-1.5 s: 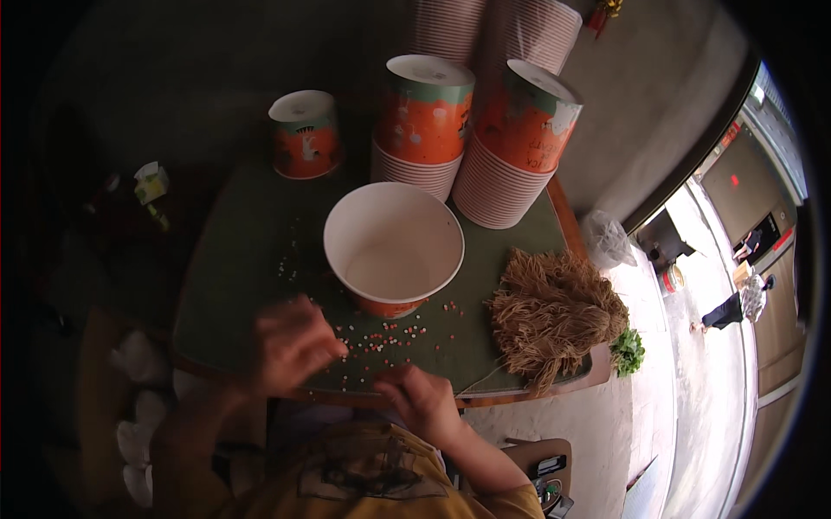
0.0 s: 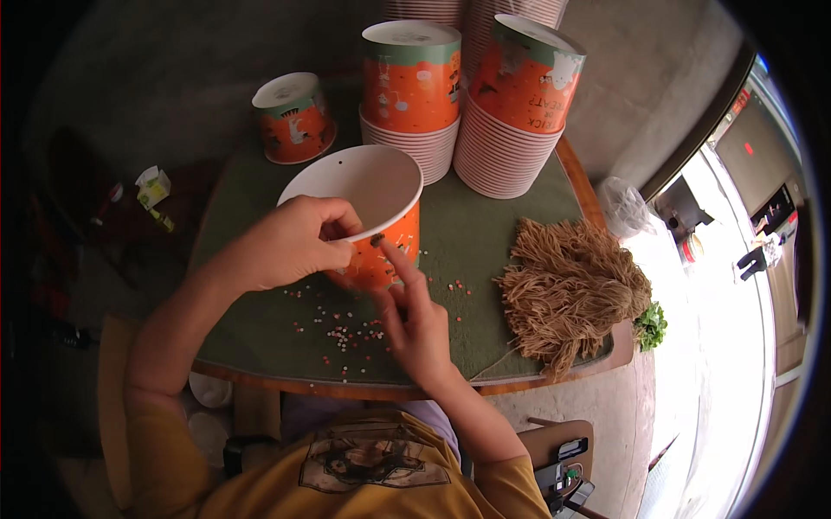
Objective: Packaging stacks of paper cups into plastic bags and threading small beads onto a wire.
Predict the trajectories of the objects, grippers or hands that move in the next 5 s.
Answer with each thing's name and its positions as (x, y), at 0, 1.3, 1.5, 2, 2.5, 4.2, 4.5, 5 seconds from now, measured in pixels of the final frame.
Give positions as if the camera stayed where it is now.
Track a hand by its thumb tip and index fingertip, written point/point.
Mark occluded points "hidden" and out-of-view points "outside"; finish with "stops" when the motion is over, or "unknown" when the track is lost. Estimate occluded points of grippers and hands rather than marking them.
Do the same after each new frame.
orange paper bucket with white interior: (360, 211) (373, 233) (373, 233) (373, 233) (373, 233) (376, 223) stops
strand of jute twine: (475, 376) (468, 389) (469, 388) (472, 386) (474, 384) (472, 383) (475, 382) (493, 367)
left hand: (348, 250)/(355, 245) (370, 377)/(362, 364) (371, 362)/(372, 335) (382, 368)/(377, 346) (377, 348)/(372, 339) (378, 274)/(391, 257) (400, 260)/(401, 264) (395, 234)/(387, 231)
right hand: (380, 294)/(393, 243) (387, 353)/(392, 345) (394, 347)/(395, 341) (398, 340)/(396, 335) (392, 330)/(390, 327) (399, 281)/(415, 278) (401, 279)/(416, 275) (426, 272)/(436, 257)

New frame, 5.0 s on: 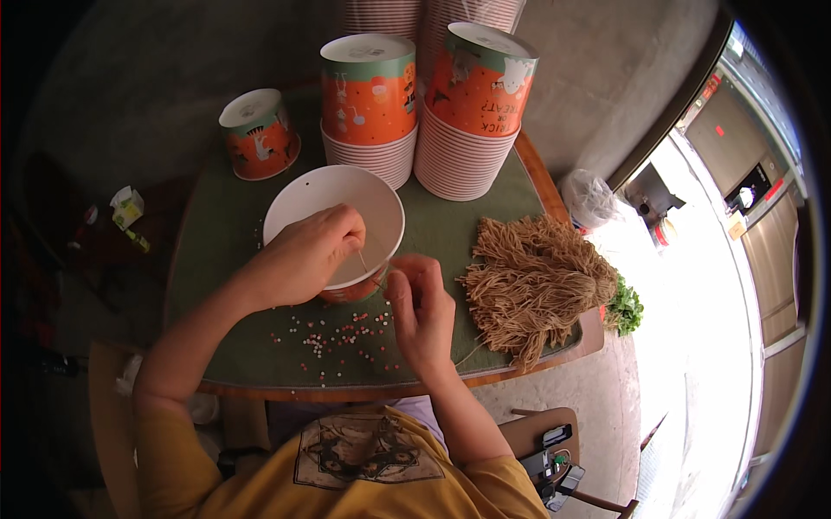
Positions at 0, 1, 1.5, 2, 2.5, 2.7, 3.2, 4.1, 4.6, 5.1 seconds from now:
strand of jute twine: (458, 362) (384, 254) (393, 255) (390, 261) (388, 262) (380, 272) (379, 271) (445, 315) (450, 321) (449, 321)
left hand: (355, 244)/(348, 242) (374, 255)/(375, 255) (382, 262)/(386, 268) (382, 257)/(387, 259) (372, 269)/(382, 255) (363, 263)/(379, 242) (364, 270)/(388, 246) (351, 269)/(352, 262) (347, 262)/(356, 251) (358, 278)/(361, 267)
right hand: (387, 277)/(396, 262) (393, 274)/(389, 265) (421, 237)/(408, 236) (376, 282)/(386, 275) (384, 285)/(384, 275) (388, 283)/(397, 264) (382, 276)/(390, 271) (362, 287)/(370, 283) (373, 279)/(374, 277) (375, 276)/(373, 275)

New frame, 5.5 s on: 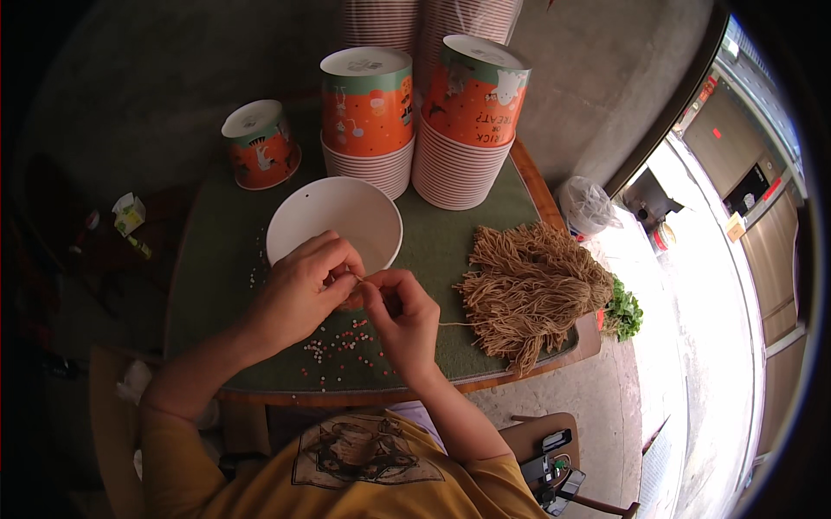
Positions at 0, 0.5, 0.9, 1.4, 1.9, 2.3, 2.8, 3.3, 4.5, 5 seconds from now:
orange paper bucket with white interior: (335, 236) (335, 236) (334, 237) (335, 238) (336, 237) (335, 237) (335, 239) (336, 234) (327, 242) (317, 247)
strand of jute twine: (443, 324) (443, 322) (444, 324) (449, 324) (453, 324) (441, 333) (432, 336) (433, 341) (332, 356) (317, 368)
left hand: (350, 279)/(349, 272) (353, 282)/(352, 272) (358, 281)/(365, 245) (365, 283)/(372, 247) (362, 282)/(379, 252) (365, 276)/(366, 271) (364, 269)/(364, 271) (360, 279)/(359, 273) (291, 301)/(284, 289) (311, 317)/(323, 320)
right hand: (366, 289)/(371, 285) (365, 290)/(373, 286) (377, 277)/(375, 277) (380, 289)/(386, 277) (389, 282)/(387, 281) (384, 290)/(378, 297) (371, 302)/(367, 311) (364, 305)/(368, 302) (324, 384)/(320, 383) (314, 396)/(311, 398)

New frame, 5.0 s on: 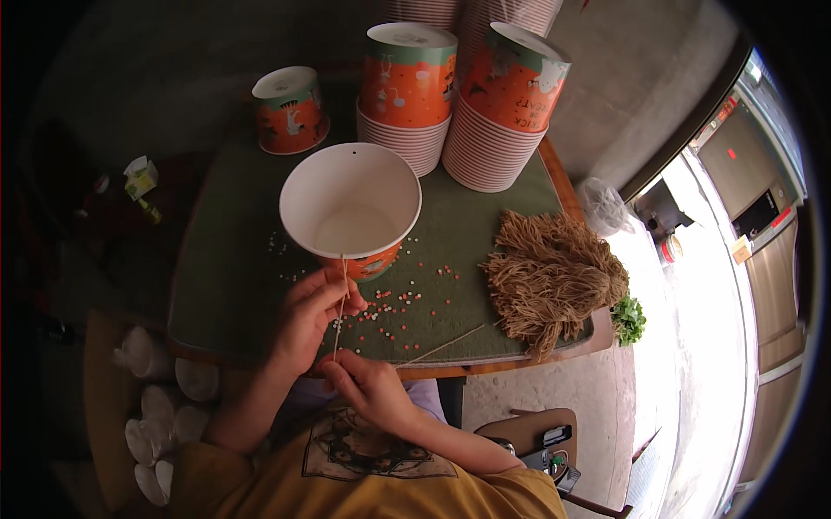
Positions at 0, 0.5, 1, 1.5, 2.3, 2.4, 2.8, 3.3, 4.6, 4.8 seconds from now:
orange paper bucket with white interior: (351, 210) (358, 205) (352, 207) (351, 207) (351, 192) (362, 206) (328, 221) (326, 223) (332, 217) (332, 216)
strand of jute twine: (338, 337) (327, 350) (324, 353) (323, 351) (382, 299) (415, 264) (392, 204) (392, 216) (396, 208) (398, 209)
left hand: (338, 282)/(349, 286) (329, 254)/(340, 266) (329, 262)/(340, 273) (324, 250)/(325, 261) (368, 243)/(360, 217) (338, 218)/(328, 218) (270, 195)/(269, 201) (402, 319)/(397, 329) (349, 273)/(348, 253) (350, 273)/(349, 254)
right hand: (331, 367)/(327, 369) (323, 378)/(329, 387) (320, 381)/(325, 387) (324, 380)/(326, 384) (471, 362)/(438, 378) (522, 316)/(489, 345) (483, 221)/(479, 232) (467, 232)/(456, 245) (385, 276)/(395, 280) (385, 271)/(395, 277)

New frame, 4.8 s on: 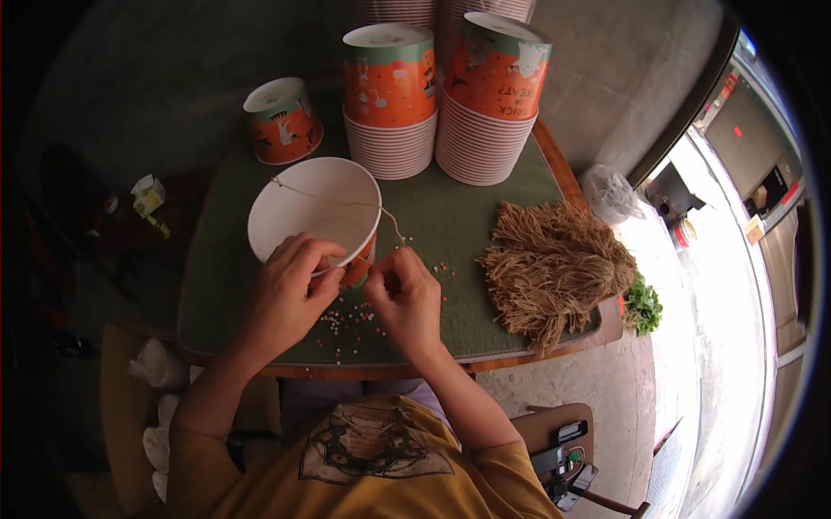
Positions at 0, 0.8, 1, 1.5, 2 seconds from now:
strand of jute twine: (383, 209) (382, 208) (381, 207) (364, 222) (370, 225)
left hand: (338, 274)/(336, 256) (344, 251)/(346, 248) (345, 241)/(343, 240) (358, 247)/(367, 215) (366, 234)/(368, 237)
right hand: (375, 271)/(384, 276) (363, 263)/(373, 266) (374, 260)/(381, 254) (365, 241)/(364, 246) (399, 260)/(391, 244)

